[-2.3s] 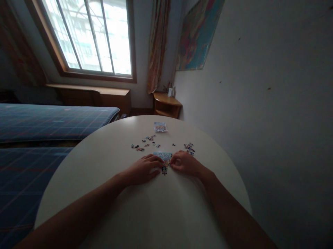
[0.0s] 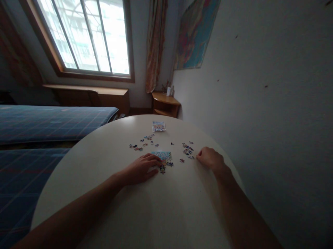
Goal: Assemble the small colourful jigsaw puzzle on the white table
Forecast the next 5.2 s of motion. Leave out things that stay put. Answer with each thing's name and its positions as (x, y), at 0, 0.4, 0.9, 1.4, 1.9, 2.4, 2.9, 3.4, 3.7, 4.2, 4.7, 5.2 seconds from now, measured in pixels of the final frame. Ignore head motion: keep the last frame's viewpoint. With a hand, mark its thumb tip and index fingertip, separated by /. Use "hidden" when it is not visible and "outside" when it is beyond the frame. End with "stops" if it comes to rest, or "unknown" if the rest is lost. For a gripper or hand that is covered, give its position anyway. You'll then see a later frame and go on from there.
pinkish jigsaw piece: (182, 160) (179, 159) (175, 156) stops
right hand: (199, 157)/(199, 158) (183, 164)/(183, 166) (181, 164)/(179, 164) (174, 157)/(173, 157) (173, 156)/(171, 156) (172, 157)/(171, 156) (171, 159)/(171, 159) (171, 160)/(171, 160) (172, 160)/(170, 160) (170, 165)/(168, 160) (170, 166)/(167, 161) (173, 162)/(170, 163)

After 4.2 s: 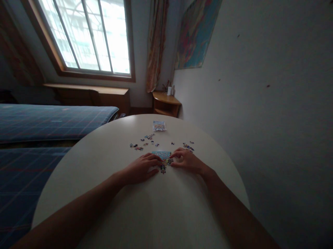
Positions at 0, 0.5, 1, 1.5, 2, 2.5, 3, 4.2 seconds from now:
left hand: (158, 171)/(164, 167) (158, 170)/(165, 167) (158, 171)/(165, 167) (158, 170)/(165, 167) (158, 170)/(164, 167) (156, 167)/(162, 163) (156, 167)/(163, 162) (154, 163)/(157, 160)
right hand: (171, 165)/(169, 159) (171, 166)/(168, 161) (173, 162)/(171, 163) (173, 162)/(170, 162) (184, 153)/(184, 146) (191, 151)/(190, 149) (194, 149)/(193, 149) (190, 152)/(190, 151)

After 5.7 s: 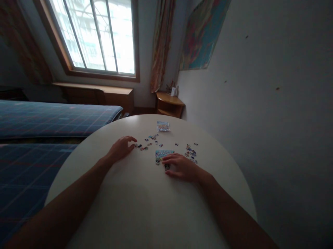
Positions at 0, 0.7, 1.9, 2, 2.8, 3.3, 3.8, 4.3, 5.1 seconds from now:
pink and white jigsaw piece: (142, 149) (142, 149) (142, 149) (142, 149) (144, 151) (148, 158) (149, 160) (155, 163) (160, 164)
left hand: (134, 145)/(136, 142) (137, 145)/(138, 146) (143, 149)/(142, 149) (142, 149)/(142, 150) (143, 153)/(143, 153) (148, 159)/(148, 159) (148, 161)/(148, 160) (153, 164)/(152, 163) (159, 164)/(159, 163)

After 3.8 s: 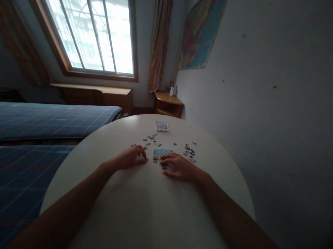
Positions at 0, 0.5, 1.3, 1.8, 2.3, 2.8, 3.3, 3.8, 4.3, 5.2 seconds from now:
pink and white jigsaw piece: (147, 160) (153, 163) (158, 164) stops
pale multicoloured jigsaw piece: (148, 144) (148, 144) (148, 144) (148, 144) (148, 144) (148, 144) (148, 144) (148, 145) (149, 150) (157, 152)
left hand: (146, 161)/(146, 160) (152, 164)/(151, 163) (157, 164)/(157, 163) (159, 164)/(158, 164) (158, 164)/(159, 165) (159, 164)/(159, 165) (150, 152)/(151, 146) (148, 150)/(150, 147) (147, 151)/(149, 150) (157, 152)/(157, 156)
right hand: (164, 174)/(159, 165) (164, 174)/(159, 162) (167, 173)/(162, 162) (167, 173)/(161, 162) (167, 173)/(161, 165) (166, 173)/(161, 166) (166, 173)/(160, 166) (166, 173)/(160, 165) (166, 172)/(160, 165) (166, 159)/(165, 153)

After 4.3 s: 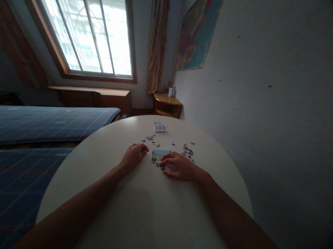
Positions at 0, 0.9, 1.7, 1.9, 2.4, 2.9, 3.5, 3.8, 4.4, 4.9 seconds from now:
pale multicoloured jigsaw piece: (147, 151) (155, 153) (159, 155) (160, 156) (159, 157) (156, 159) (157, 162) stops
left hand: (145, 152)/(147, 150) (155, 153)/(155, 157) (158, 157)/(159, 155) (157, 157)/(159, 157) (156, 158)/(157, 159) stops
right hand: (164, 173)/(158, 166) (165, 160)/(163, 154) (163, 160)/(162, 157) (163, 160)/(162, 156) (163, 159)/(161, 155) (166, 160)/(162, 157) (166, 161)/(161, 160) (166, 162)/(161, 161) stops

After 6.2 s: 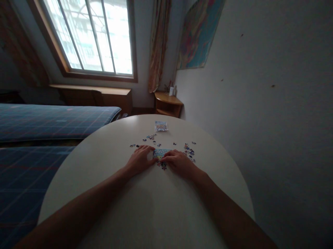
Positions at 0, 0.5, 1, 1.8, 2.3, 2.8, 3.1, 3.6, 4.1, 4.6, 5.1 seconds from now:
dark multicoloured jigsaw piece: (133, 145) (133, 145) (134, 146) (144, 154) (144, 154) (144, 154) (144, 154) hidden hidden hidden hidden
dark patterned jigsaw piece: hidden (143, 150) (143, 150) (143, 150) (143, 150) (143, 150) (145, 150) (155, 152) (160, 158) stops
left hand: (156, 159)/(155, 151) (133, 147)/(134, 142) (131, 147)/(135, 143) (139, 148)/(142, 145) (141, 149)/(145, 146) (142, 150)/(143, 150) (143, 150)/(143, 149) (153, 152)/(156, 152) (158, 157)/(159, 157) (159, 158)/(160, 159) (160, 162)/(162, 159)
right hand: (166, 161)/(160, 162) (166, 161)/(161, 161) (166, 161)/(161, 160) (166, 161)/(161, 161) (167, 161)/(161, 160) (167, 161)/(161, 160) (166, 161)/(161, 161) (165, 160)/(162, 158) (162, 163)/(162, 159) (163, 163)/(162, 160) (164, 157)/(163, 154)

